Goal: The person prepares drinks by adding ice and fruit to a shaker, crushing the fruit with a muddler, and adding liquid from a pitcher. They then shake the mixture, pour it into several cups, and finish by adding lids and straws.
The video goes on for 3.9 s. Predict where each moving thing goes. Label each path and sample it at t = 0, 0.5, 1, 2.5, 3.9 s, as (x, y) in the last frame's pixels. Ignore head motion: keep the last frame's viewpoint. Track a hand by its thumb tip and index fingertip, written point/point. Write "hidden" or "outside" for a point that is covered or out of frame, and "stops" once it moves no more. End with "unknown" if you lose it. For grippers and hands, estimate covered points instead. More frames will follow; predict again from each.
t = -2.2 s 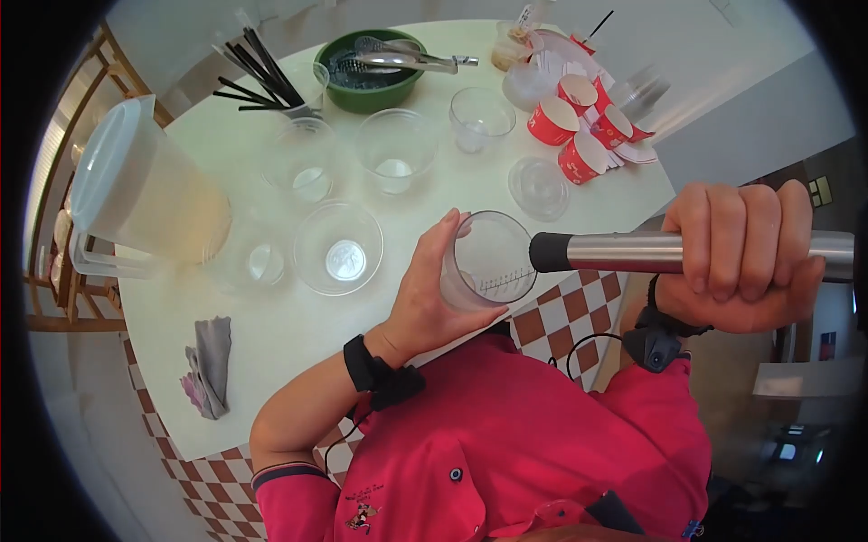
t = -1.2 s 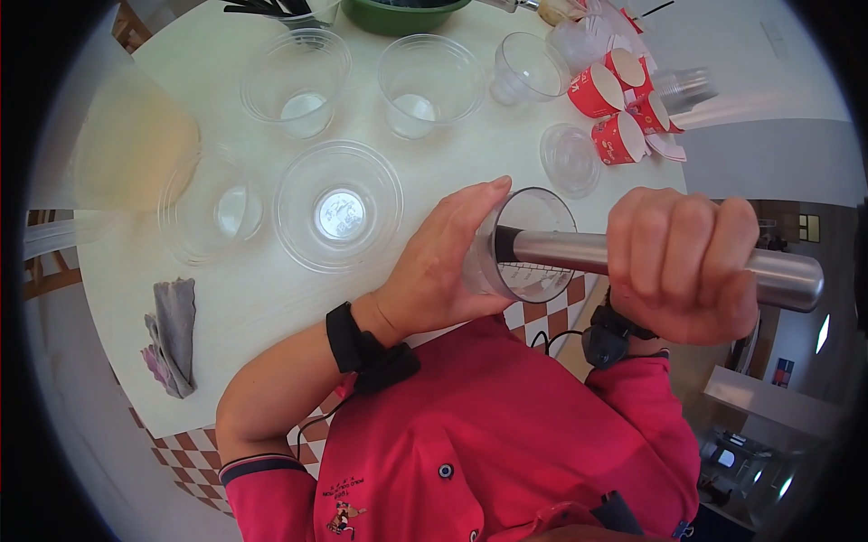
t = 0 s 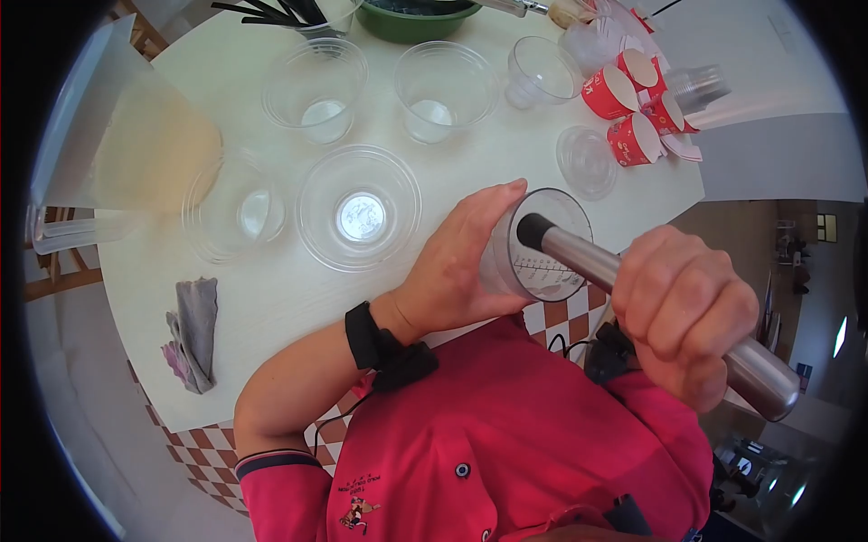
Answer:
steel muddler with black tip: (651, 298) (623, 315) (635, 284) (633, 256) (604, 306)
left hand: (522, 293)/(524, 187) (521, 292)/(525, 189) (522, 301)/(530, 197) (525, 293)/(506, 179) (522, 291)/(503, 175)
right hand: (676, 378)/(685, 357) (659, 394)/(643, 362) (649, 314)/(646, 314) (709, 276)/(673, 267) (674, 375)/(628, 321)

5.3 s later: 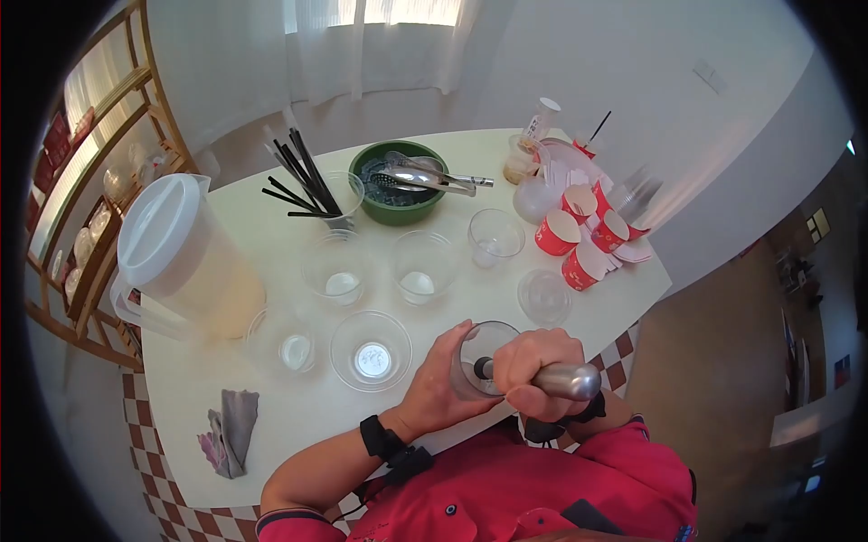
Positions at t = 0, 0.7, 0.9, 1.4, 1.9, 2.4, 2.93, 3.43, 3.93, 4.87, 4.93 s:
steel muddler with black tip: (534, 375) (563, 345) (553, 335) (550, 356) (576, 354) (568, 345) (569, 342) (559, 350) (577, 326) (611, 246) (604, 240)
right hand: (516, 388)/(526, 389) (578, 355)/(569, 367) (534, 348)/(538, 358) (546, 366)/(541, 375) (583, 361)/(575, 374) (568, 347)/(565, 361) (545, 349)/(545, 355) (552, 347)/(549, 358) (643, 280)/(620, 313) (652, 258)/(631, 240) (633, 252)/(622, 234)

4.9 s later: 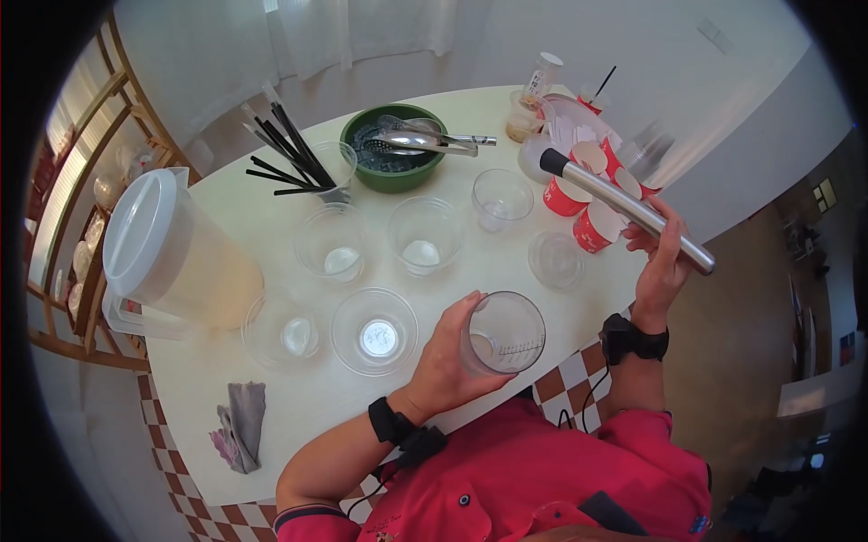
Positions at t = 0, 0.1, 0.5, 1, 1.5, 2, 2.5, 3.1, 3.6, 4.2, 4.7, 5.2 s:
steel muddler with black tip: (629, 207) (621, 200) (575, 192) (549, 185) (541, 185) (534, 201) (517, 203) (512, 201) (509, 208) stops
clear plastic dome lid: (556, 259) (556, 259) (556, 259) (556, 259) (556, 259) (556, 259) hidden hidden (557, 261) (547, 231) (540, 240) (569, 254)
right hand: (673, 221)/(650, 201) (653, 214)/(639, 194) (591, 206)/(587, 188) (565, 198)/(562, 182) (565, 196)/(552, 181) (547, 232)/(554, 209) (533, 249)/(538, 226) (530, 258)/(544, 239) (538, 274)/(547, 247) (513, 233)/(527, 205) (510, 247)/(522, 212) (544, 266)/(561, 227)

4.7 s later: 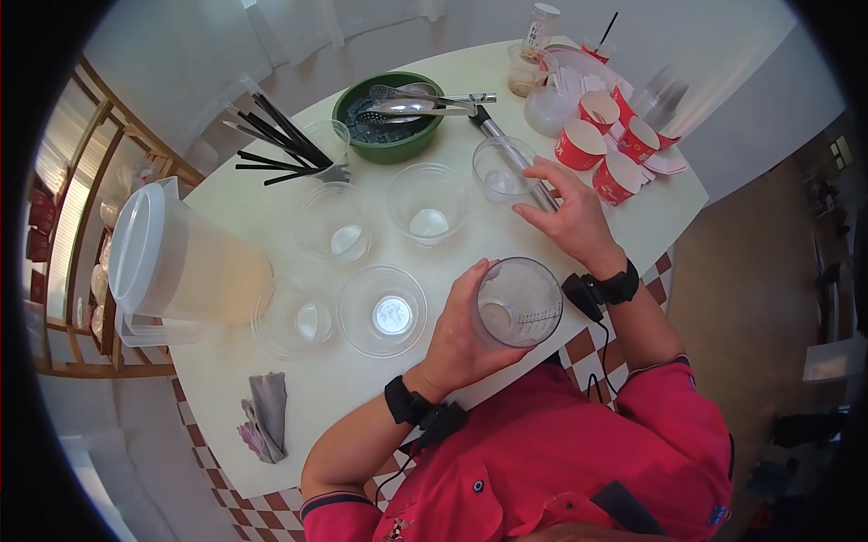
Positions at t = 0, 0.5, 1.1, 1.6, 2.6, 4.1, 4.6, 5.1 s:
clear graduated shaker cup: (517, 304) (514, 309) (543, 373) (513, 340) (520, 309) (445, 420) (442, 438) (449, 424)
plastic pitcher with white lid: (187, 262) (187, 262) (187, 262) (187, 262) (188, 261) (261, 531) (353, 532) (377, 515)
clear plastic dome lid: (555, 198) (586, 211) (590, 219) stops
left hand: (523, 346)/(479, 258) (527, 348)/(475, 259) (554, 391)/(520, 326) (524, 378)/(467, 314) (127, 341)/(118, 326) unknown
right hand: (521, 208)/(530, 169) (558, 226)/(573, 183) (524, 298)/(520, 290) (530, 336)/(527, 279) (515, 360)/(530, 250) (470, 457)/(407, 367) (459, 460)/(409, 399) (463, 447)/(421, 380)

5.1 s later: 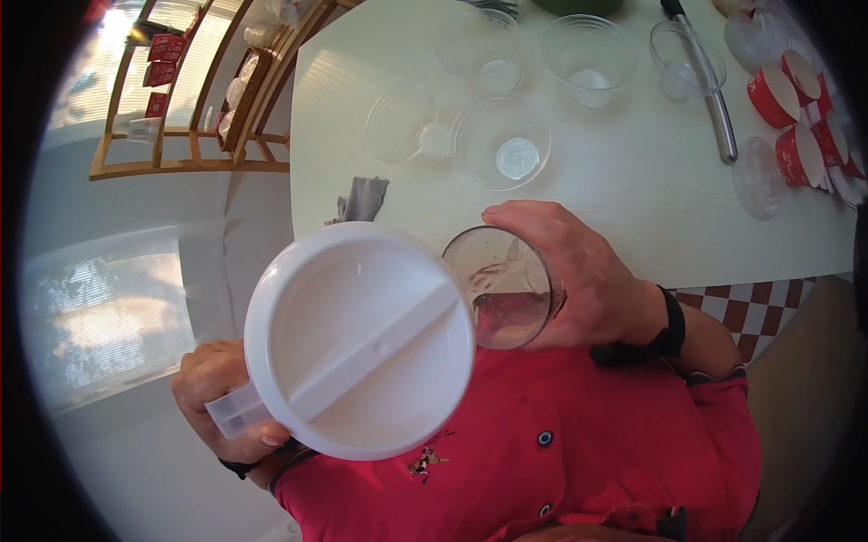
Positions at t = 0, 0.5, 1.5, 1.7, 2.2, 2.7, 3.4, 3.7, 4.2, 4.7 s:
clear graduated shaker cup: (502, 287) (509, 285) (510, 282) (510, 284) (506, 291) (509, 301) (599, 289) (647, 246) (601, 221) (586, 216)
plastic pitcher with white lid: (361, 337) (373, 345) (368, 338) (360, 337) (342, 341) (316, 295) (249, 134) (271, 105) (288, 103) (295, 103)
left hand: (274, 447)/(258, 372) (307, 473)/(268, 375) (296, 463)/(271, 369) (277, 452)/(259, 367) (238, 436)/(251, 359) (197, 374)/(207, 312) (147, 187)/(177, 201) (188, 144)/(212, 164) (209, 147)/(232, 147) (235, 216)/(226, 213)
right hand: (504, 324)/(492, 217) (511, 324)/(500, 215) (519, 321)/(502, 212) (512, 327)/(501, 213) (495, 342)/(494, 217) (489, 355)/(498, 220) (552, 338)/(622, 203) (593, 304)/(681, 182) (563, 276)/(623, 159) (568, 282)/(618, 149)

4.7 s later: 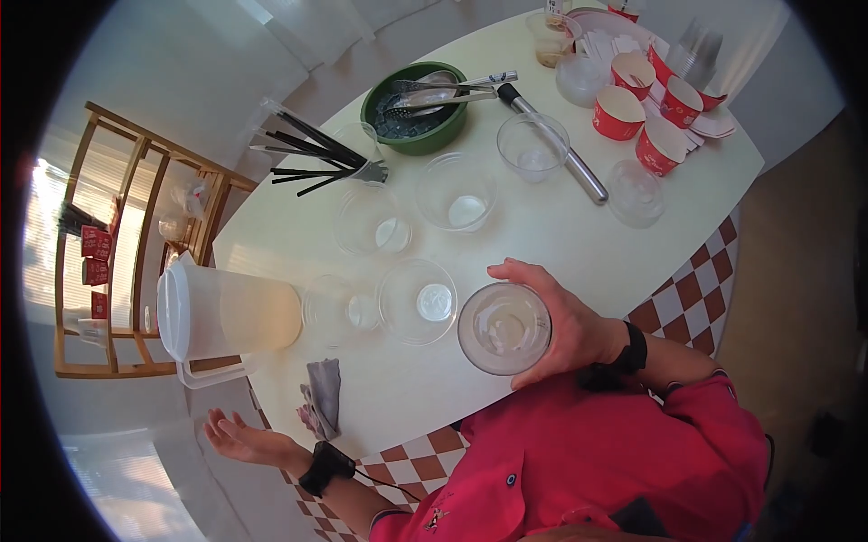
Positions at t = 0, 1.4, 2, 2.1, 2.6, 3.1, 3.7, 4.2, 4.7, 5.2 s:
clear shaker strainer top: (533, 145) (521, 168) (383, 241) (378, 250) (542, 193) (581, 294) (589, 295) (512, 328) (484, 338) (491, 336)
small clear shaker cap: (534, 163) (502, 196) (423, 256) (428, 256) (360, 259) (457, 341) hidden hidden hidden (458, 328)
left hand: (219, 423)/(208, 420) (452, 349)/(339, 234) (412, 322)/(294, 221) (417, 325)/(319, 215) (339, 311)/(263, 235) (401, 346)/(404, 298) (440, 369)/(444, 340) (448, 365)/(433, 333) (436, 356)/(423, 325) (432, 359)/(415, 314)
right hand: (517, 380)/(505, 268) (553, 265)/(560, 192) (400, 364)/(371, 171) (376, 380)/(366, 118) (487, 374)/(529, 56) (583, 373)/(571, 196) (608, 346)/(569, 234) (554, 354)/(484, 299) (523, 364)/(450, 315) (515, 363)/(456, 315)

